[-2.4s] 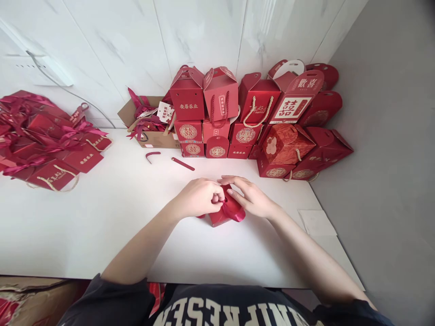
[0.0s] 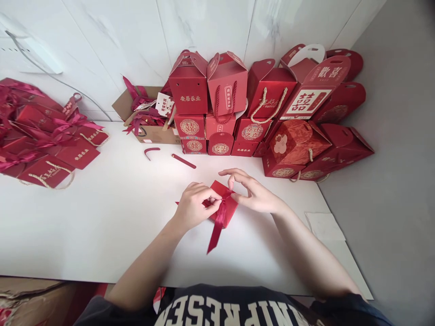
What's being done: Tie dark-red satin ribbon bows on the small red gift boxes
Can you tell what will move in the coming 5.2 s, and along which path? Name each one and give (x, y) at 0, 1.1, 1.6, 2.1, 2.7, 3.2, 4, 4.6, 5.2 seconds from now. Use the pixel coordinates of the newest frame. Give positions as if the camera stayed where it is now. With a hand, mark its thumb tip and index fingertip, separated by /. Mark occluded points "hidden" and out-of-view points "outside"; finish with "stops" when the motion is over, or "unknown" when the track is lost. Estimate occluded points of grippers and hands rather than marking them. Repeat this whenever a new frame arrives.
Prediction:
dark-red satin ribbon: (222, 212) (233, 193) (226, 197) (211, 203) (216, 202) (211, 202) (220, 207) stops
left hand: (216, 198)/(217, 203) (216, 198)/(218, 202) (217, 198)/(218, 201) (210, 195)/(204, 202) (210, 207)/(191, 213) (206, 197)/(192, 210) (206, 209)/(199, 219) (209, 212)/(199, 222) (209, 209)/(201, 217)
right hand: (233, 197)/(232, 196) (271, 172)/(261, 164) (227, 192)/(226, 198) (227, 198)/(234, 203) (230, 195)/(242, 200) (234, 195)/(242, 201) (234, 202)/(246, 210) (233, 202)/(246, 206) (233, 201)/(244, 206)

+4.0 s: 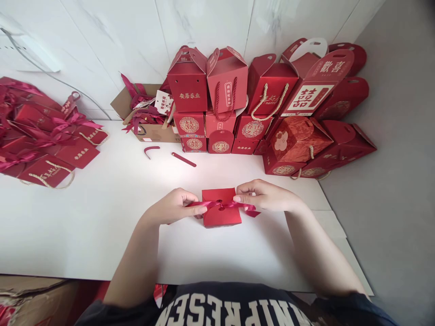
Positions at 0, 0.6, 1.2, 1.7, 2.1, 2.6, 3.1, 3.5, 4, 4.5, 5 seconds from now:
dark-red satin ribbon: (220, 205) (220, 205) (220, 204) (218, 203) (223, 203) (222, 202) (219, 204) (217, 205) (211, 208) (217, 209) (220, 205)
left hand: (206, 207)/(200, 217) (210, 210)/(199, 220) (209, 207)/(202, 215) (203, 214)/(199, 219) (214, 222)/(215, 223) (221, 203)/(219, 206) (219, 208)/(217, 204) (220, 209)/(219, 205) (220, 209)/(220, 205) (221, 207)/(218, 206) (205, 206)/(199, 210)
right hand: (235, 200)/(246, 208) (234, 201)/(247, 204) (234, 199)/(245, 204) (235, 195)/(247, 202) (232, 197)/(244, 204) (230, 200)/(243, 204) (236, 200)/(241, 207) (227, 204)/(221, 207) (221, 203)/(213, 207) (223, 204)/(227, 204) (249, 193)/(248, 196)

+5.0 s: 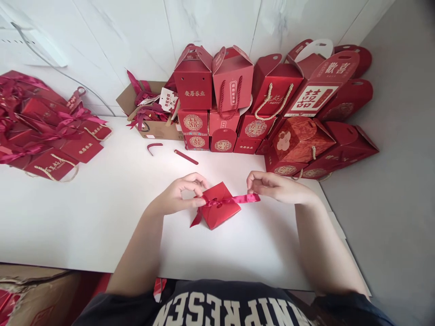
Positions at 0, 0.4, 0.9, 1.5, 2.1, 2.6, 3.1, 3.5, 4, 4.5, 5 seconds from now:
dark-red satin ribbon: (222, 201) (215, 206) (218, 198) (217, 191) (217, 193) (223, 194) (219, 195) (214, 196) (210, 200) stops
left hand: (207, 202)/(201, 205) (207, 206)/(195, 215) (212, 196)/(204, 206) (204, 184)/(205, 191) (201, 201)/(199, 205) (218, 190)/(218, 193) (217, 196)/(217, 190) (217, 197)/(219, 191) (217, 195)/(217, 192) (217, 196)/(207, 194) (215, 197)/(207, 195)
right hand: (250, 190)/(249, 194) (230, 203)/(240, 206) (235, 195)/(246, 204) (234, 191)/(241, 201) (233, 190)/(240, 198) (232, 192)/(239, 200) (233, 194)/(233, 198) (224, 194)/(214, 195) (221, 193)/(217, 187) (220, 194)/(217, 190) (217, 200)/(216, 195)

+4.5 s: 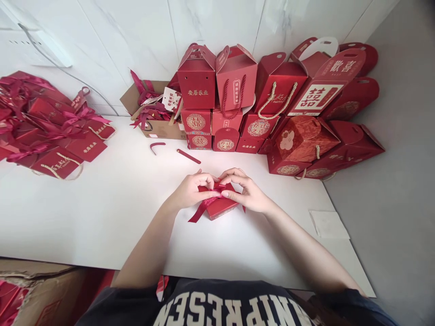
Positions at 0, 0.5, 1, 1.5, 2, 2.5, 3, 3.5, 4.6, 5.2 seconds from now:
left hand: (220, 194)/(210, 192) (218, 196)/(210, 194) (218, 195)/(210, 195) (221, 193)/(211, 193) (221, 197)/(215, 192) (219, 196)/(220, 192) (222, 198)/(221, 195) (215, 193)/(220, 195) (213, 194)/(211, 192) (211, 195)/(213, 198)
right hand: (223, 192)/(220, 188) (220, 198)/(219, 193) (225, 195)/(220, 197) (227, 198)/(221, 202) (226, 193)/(224, 194) (224, 201)/(222, 199) (226, 198)/(224, 198) (225, 194)/(227, 193) (224, 192)/(221, 192) (225, 188)/(225, 192)

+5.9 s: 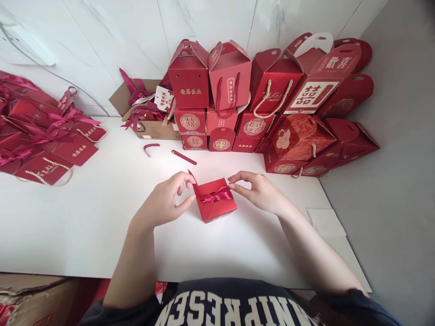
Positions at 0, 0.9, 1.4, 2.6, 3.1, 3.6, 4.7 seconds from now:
small red gift box: (215, 199) (215, 200) (211, 199) (209, 204) (210, 205) (210, 206) (214, 211)
dark-red satin ribbon: (215, 195) (217, 199) (208, 201) (215, 201) (213, 202) (212, 204) (216, 210)
left hand: (191, 197)/(195, 189) (209, 212)/(215, 214) (198, 201)/(203, 200) (207, 192)/(196, 203) (204, 199)/(200, 210) (205, 207)/(198, 213) (212, 207)/(204, 217)
right hand: (233, 184)/(231, 187) (228, 204)/(218, 193) (219, 221)/(216, 213) (235, 225)/(233, 232) (234, 200)/(227, 201) (222, 200)/(230, 201) (222, 206)/(222, 202)

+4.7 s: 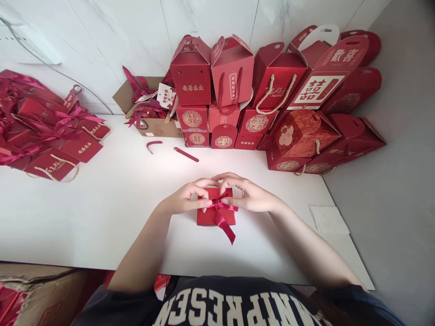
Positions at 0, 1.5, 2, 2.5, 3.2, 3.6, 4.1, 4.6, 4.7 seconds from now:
left hand: (213, 203)/(205, 212) (220, 205)/(214, 199) (219, 199)/(215, 200) (218, 206)/(214, 201) (219, 204)/(213, 192) (219, 203)/(214, 196) (219, 206)/(214, 196) (214, 206)/(206, 204) (212, 203)/(205, 204)
right hand: (224, 201)/(223, 198) (228, 190)/(229, 191) (224, 190)/(225, 192) (230, 199)/(227, 190) (235, 198)/(217, 192) (243, 211)/(219, 194) (232, 196)/(220, 192) (224, 202)/(226, 207) (224, 201)/(225, 207)

